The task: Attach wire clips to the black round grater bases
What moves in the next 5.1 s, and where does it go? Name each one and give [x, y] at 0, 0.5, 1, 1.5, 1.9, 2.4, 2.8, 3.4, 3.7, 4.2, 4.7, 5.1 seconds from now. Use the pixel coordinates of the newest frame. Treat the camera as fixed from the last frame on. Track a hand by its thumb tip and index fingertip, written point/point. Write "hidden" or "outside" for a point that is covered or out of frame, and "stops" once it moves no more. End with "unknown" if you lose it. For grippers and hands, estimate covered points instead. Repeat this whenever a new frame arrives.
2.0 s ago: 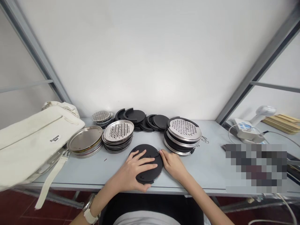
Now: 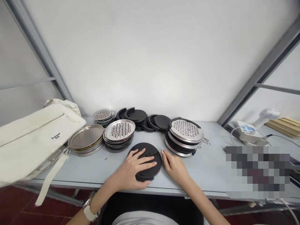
left hand: [146, 181]/[157, 165] [146, 186]/[158, 168] [146, 186]/[158, 168] [146, 187]/[158, 168] [147, 187]/[158, 167] [147, 188]/[158, 168] [148, 187]/[158, 167] [146, 183]/[157, 166] [146, 184]/[157, 166] [146, 187]/[158, 169] stops
right hand: [163, 153]/[162, 159] [162, 154]/[161, 160] [161, 153]/[161, 159] [161, 153]/[161, 159] [161, 153]/[162, 162] [161, 155]/[163, 164] [162, 156]/[165, 165] [162, 156]/[164, 160] [164, 154]/[164, 158] [162, 154]/[162, 159] [162, 154]/[164, 161] [162, 156]/[164, 163]

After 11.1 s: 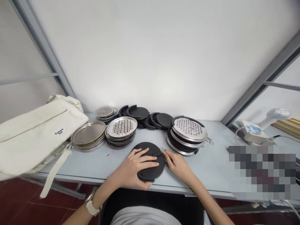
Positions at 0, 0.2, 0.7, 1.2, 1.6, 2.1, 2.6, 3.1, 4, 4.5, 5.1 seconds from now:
left hand: [149, 184]/[159, 165] [149, 183]/[159, 165] [148, 179]/[160, 163] [149, 179]/[160, 163] [148, 180]/[159, 163] [148, 175]/[157, 159] [147, 181]/[160, 167] [147, 183]/[160, 168] [149, 181]/[161, 165] stops
right hand: [164, 153]/[165, 160] [164, 152]/[166, 161] [165, 152]/[165, 159] [165, 151]/[166, 160] [165, 153]/[168, 162] [165, 155]/[170, 163] [166, 152]/[167, 159] [165, 153]/[167, 161] [166, 153]/[166, 159] [167, 154]/[166, 158] [169, 157]/[168, 156]

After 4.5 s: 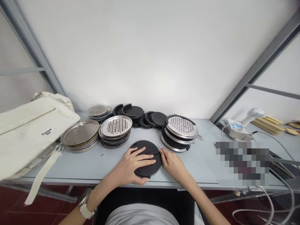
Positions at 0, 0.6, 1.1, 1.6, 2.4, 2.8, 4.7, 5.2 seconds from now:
round grater with black base: [145, 159] [145, 159] [142, 153] [145, 156] [143, 158] [145, 158] [197, 119] [186, 122]
left hand: [145, 179]/[156, 162] [146, 179]/[156, 162] [144, 170]/[152, 155] [145, 177]/[155, 161] [145, 177]/[151, 168] [134, 151]/[140, 150] [131, 149]/[135, 151] [131, 149]/[135, 152]
right hand: [161, 151]/[160, 156] [163, 154]/[162, 154] [164, 156]/[164, 159] [162, 150]/[160, 154] [147, 164]/[143, 149] [143, 184]/[140, 155] [205, 110]/[199, 115] [189, 114]/[189, 119]

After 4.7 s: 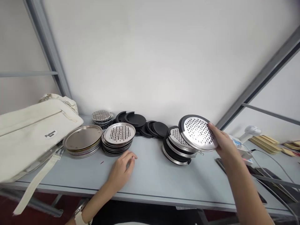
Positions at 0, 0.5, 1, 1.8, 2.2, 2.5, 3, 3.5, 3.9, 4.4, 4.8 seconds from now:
round grater with black base: [199, 133] [187, 135] stops
plain round silver tray: [83, 137] [83, 137] [83, 137] [83, 137] [83, 137] [83, 137] [83, 137] [84, 137] [88, 130] [146, 168] [148, 168]
left hand: [134, 158]/[137, 161] [134, 159]/[137, 162] [134, 159]/[137, 163] [134, 160]/[137, 164] [134, 160]/[137, 164] [134, 160]/[137, 164] [98, 140]/[100, 137] [87, 148]/[88, 147] [93, 148]/[94, 147] [145, 185]/[147, 189] [128, 148]/[131, 140]
right hand: [207, 125]/[201, 129] [192, 127]/[191, 132] [193, 127]/[194, 132] [193, 129]/[194, 128] [191, 130]/[195, 128] [191, 128]/[196, 125] [168, 146]/[163, 139] [154, 152]/[148, 151] [156, 150]/[152, 148] [165, 150]/[161, 151] [163, 153]/[157, 152]

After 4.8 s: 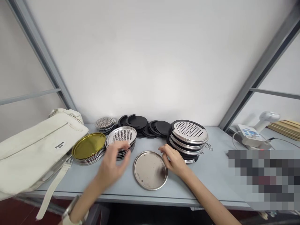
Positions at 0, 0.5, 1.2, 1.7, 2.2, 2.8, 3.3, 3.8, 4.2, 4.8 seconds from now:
plain round silver tray: [150, 170] [150, 170] [150, 170] [150, 170] [151, 171] [150, 171] [150, 171] [152, 176] [154, 179] [154, 179]
perforated silver disc: [105, 122] [106, 122] [124, 136] [153, 169] [151, 169] [150, 170] [150, 170] [153, 176] [154, 179] [154, 179]
left hand: [127, 152]/[128, 144] [102, 128]/[105, 125] [119, 143]/[124, 138] [151, 183]/[155, 172] [137, 167]/[142, 160] [137, 167]/[142, 164] [135, 172]/[141, 166] [141, 181]/[149, 169] [158, 212]/[154, 168] [155, 205]/[153, 166]
right hand: [165, 153]/[159, 152] [164, 154]/[158, 154] [164, 152]/[159, 151] [163, 153]/[158, 153] [152, 173]/[147, 161] [150, 179]/[145, 164] [160, 160]/[155, 155] [163, 161]/[161, 160] [161, 164]/[156, 163] [160, 166]/[154, 164]

